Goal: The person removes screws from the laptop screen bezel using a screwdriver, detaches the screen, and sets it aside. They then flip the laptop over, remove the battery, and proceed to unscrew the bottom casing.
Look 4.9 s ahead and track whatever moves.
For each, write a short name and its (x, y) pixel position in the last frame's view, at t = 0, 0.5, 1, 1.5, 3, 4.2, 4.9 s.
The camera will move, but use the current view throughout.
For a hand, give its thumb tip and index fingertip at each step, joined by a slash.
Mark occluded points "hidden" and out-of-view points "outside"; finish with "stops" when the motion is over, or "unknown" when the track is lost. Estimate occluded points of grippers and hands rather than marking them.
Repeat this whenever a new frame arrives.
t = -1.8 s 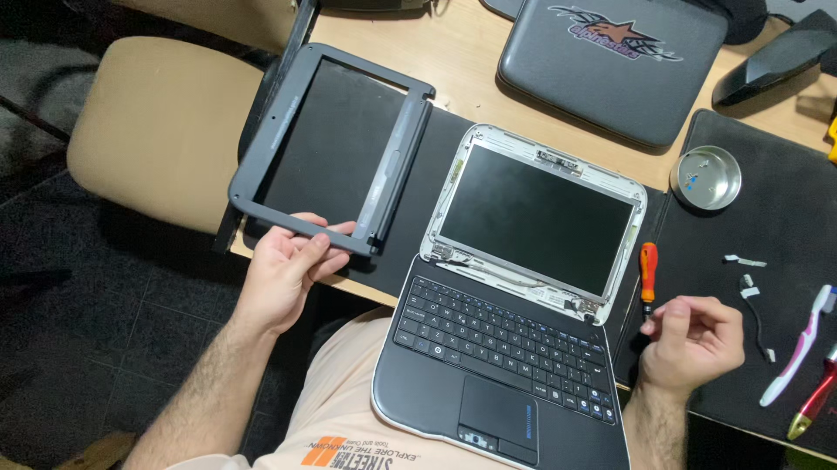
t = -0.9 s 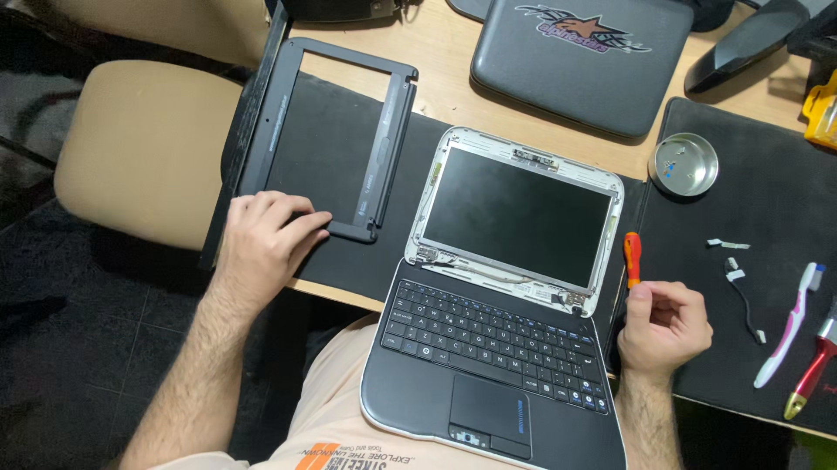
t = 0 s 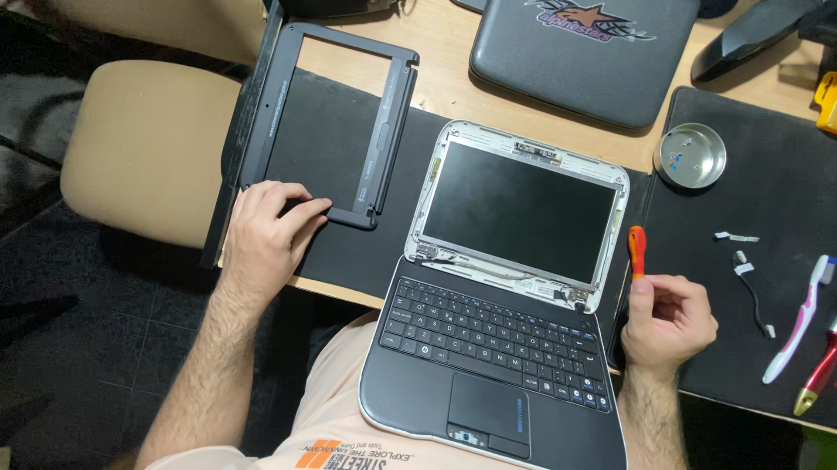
dark gray screen bezel: (331, 123) (362, 113) stops
orange-handled screwdriver: (637, 264) (638, 260) (644, 260) (639, 271) (729, 158) (686, 204) (692, 195)
left hand: (324, 212)/(324, 202) (350, 219)/(353, 212) (426, 239)/(417, 189) (412, 242)/(411, 199) (532, 155)/(536, 131) (532, 136)/(529, 128) (534, 137)/(528, 129)
right hand: (642, 277)/(650, 283) (637, 276)/(642, 281) (645, 260)/(658, 238) (636, 273)/(620, 272) (698, 155)/(730, 145) (677, 204)/(694, 177) (704, 202)/(729, 179)

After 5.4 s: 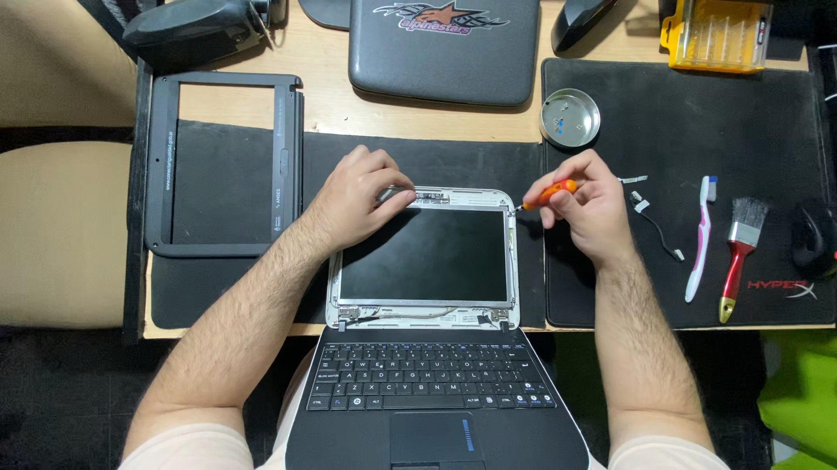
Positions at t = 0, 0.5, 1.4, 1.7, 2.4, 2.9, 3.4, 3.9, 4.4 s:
orange-handled screwdriver: (547, 196) (539, 194) (544, 189) (539, 194) (622, 148) (621, 135) (617, 136) (616, 148) (608, 152)
round metal screw tin: (570, 119) (570, 119) (570, 119) (570, 119) (570, 119) (570, 119) (570, 123) (569, 156) (567, 162)
right hand: (552, 191)/(550, 174) (565, 177)/(544, 179) (578, 177)/(549, 154) (570, 173)/(537, 147) (590, 145)/(620, 129) (605, 126)/(602, 122) (600, 132)/(594, 139) (595, 150)/(594, 161) (589, 157)/(584, 170)

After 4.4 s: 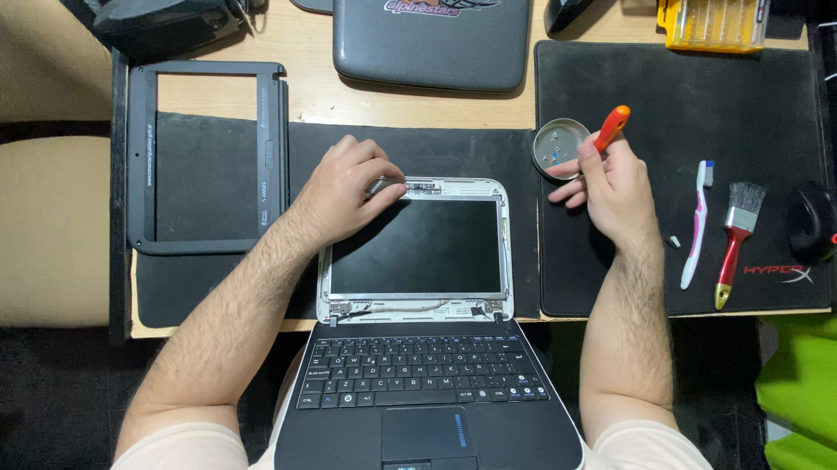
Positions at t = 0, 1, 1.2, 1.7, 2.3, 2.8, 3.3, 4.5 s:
orange-handled screwdriver: (604, 137) (627, 140) (575, 161) (320, 268) (325, 268) (296, 299) (298, 289) (317, 288)
left hand: (404, 187)/(398, 178) (334, 169)/(350, 166) (324, 183)/(340, 184) (334, 178)/(345, 185) (334, 173)/(343, 185) stops
right hand: (585, 143)/(580, 157) (604, 143)/(605, 153) (547, 168)/(548, 170) (322, 290)/(294, 252) (321, 289)/(311, 256) (298, 307)/(266, 298) (294, 292)/(272, 295) (308, 301)/(311, 276)

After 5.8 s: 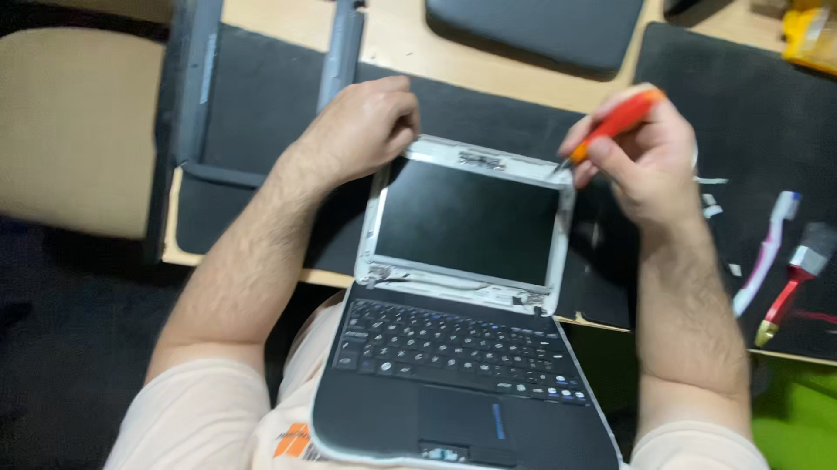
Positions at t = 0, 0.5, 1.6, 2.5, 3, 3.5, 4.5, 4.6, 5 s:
orange-handled screwdriver: (608, 128) (724, 103) (406, 114) (405, 120) (390, 128) (395, 128) (400, 134) (398, 127) (396, 128)
left hand: (401, 126)/(406, 135) (402, 125)/(404, 135) (382, 149)/(402, 129) (385, 150)/(403, 116) (379, 146)/(396, 115) (380, 146)/(393, 122) (390, 145)/(393, 130) stops
right hand: (589, 138)/(600, 115) (692, 105)/(701, 113) (390, 134)/(401, 107) (384, 146)/(400, 114) (384, 128)/(367, 113) (402, 113)/(381, 111) (394, 130)/(387, 115) (408, 106)/(380, 98) (408, 108)/(376, 91)

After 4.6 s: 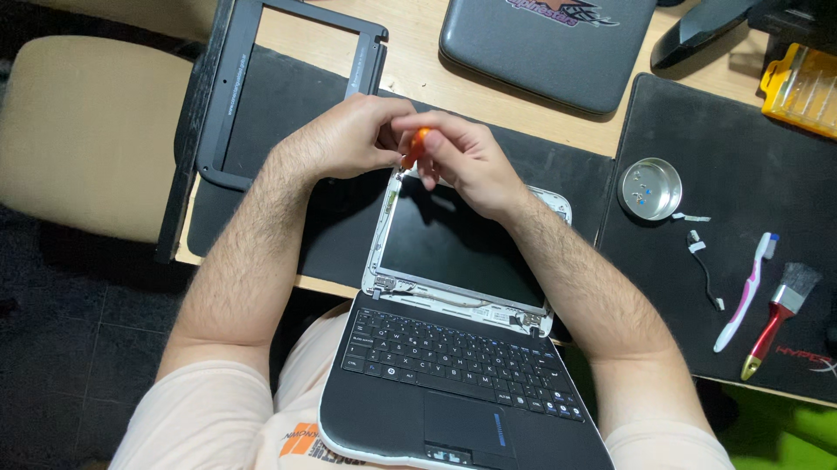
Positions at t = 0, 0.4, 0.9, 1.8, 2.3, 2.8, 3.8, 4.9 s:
orange-handled screwdriver: (415, 149) (412, 149) (422, 143) (419, 147) (416, 149) (414, 146) (415, 141) (720, 163)
left hand: (401, 163)/(404, 148) (400, 164)/(402, 149) (400, 168)/(408, 151) (400, 167)/(407, 155) (403, 168)/(406, 155) (399, 163)/(406, 148) (398, 164)/(404, 149) (440, 154)/(427, 146)
right hand: (425, 130)/(399, 122) (425, 132)/(396, 116) (430, 127)/(422, 116) (423, 136)/(417, 123) (421, 138)/(415, 126) (426, 130)/(400, 120) (427, 127)/(411, 116) (690, 161)/(693, 165)

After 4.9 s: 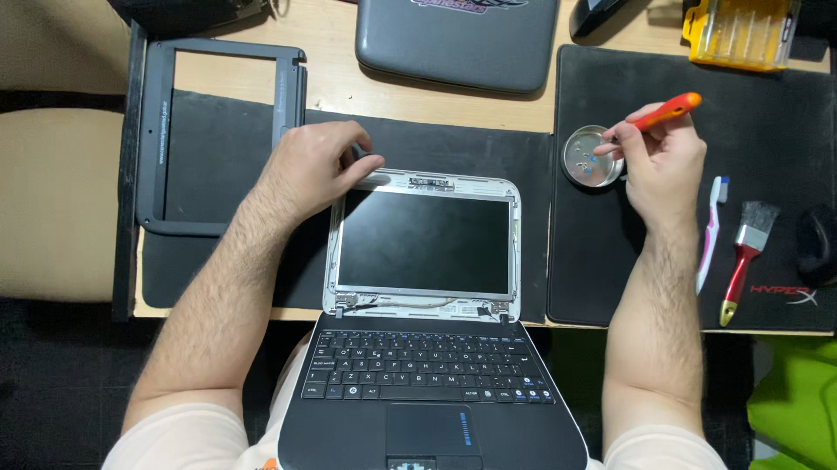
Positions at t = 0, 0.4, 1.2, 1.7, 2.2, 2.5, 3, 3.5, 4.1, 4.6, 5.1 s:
orange-handled screwdriver: (650, 119) (659, 138) (559, 280) (546, 291) (553, 302) (553, 291) (555, 291) (549, 293) (550, 293) (556, 287) (580, 272)
left hand: (379, 161)/(366, 156) (380, 163)/(366, 153) (379, 161)/(351, 166) stops
right hand: (623, 123)/(626, 126) (629, 133)/(626, 140) (530, 287)/(549, 275) (523, 290)/(551, 277) (565, 322)/(564, 291) (589, 292)/(554, 272) (578, 299)/(560, 282) (582, 290)/(553, 289) (575, 297)/(559, 285) (584, 285)/(544, 267) (589, 273)/(559, 259)

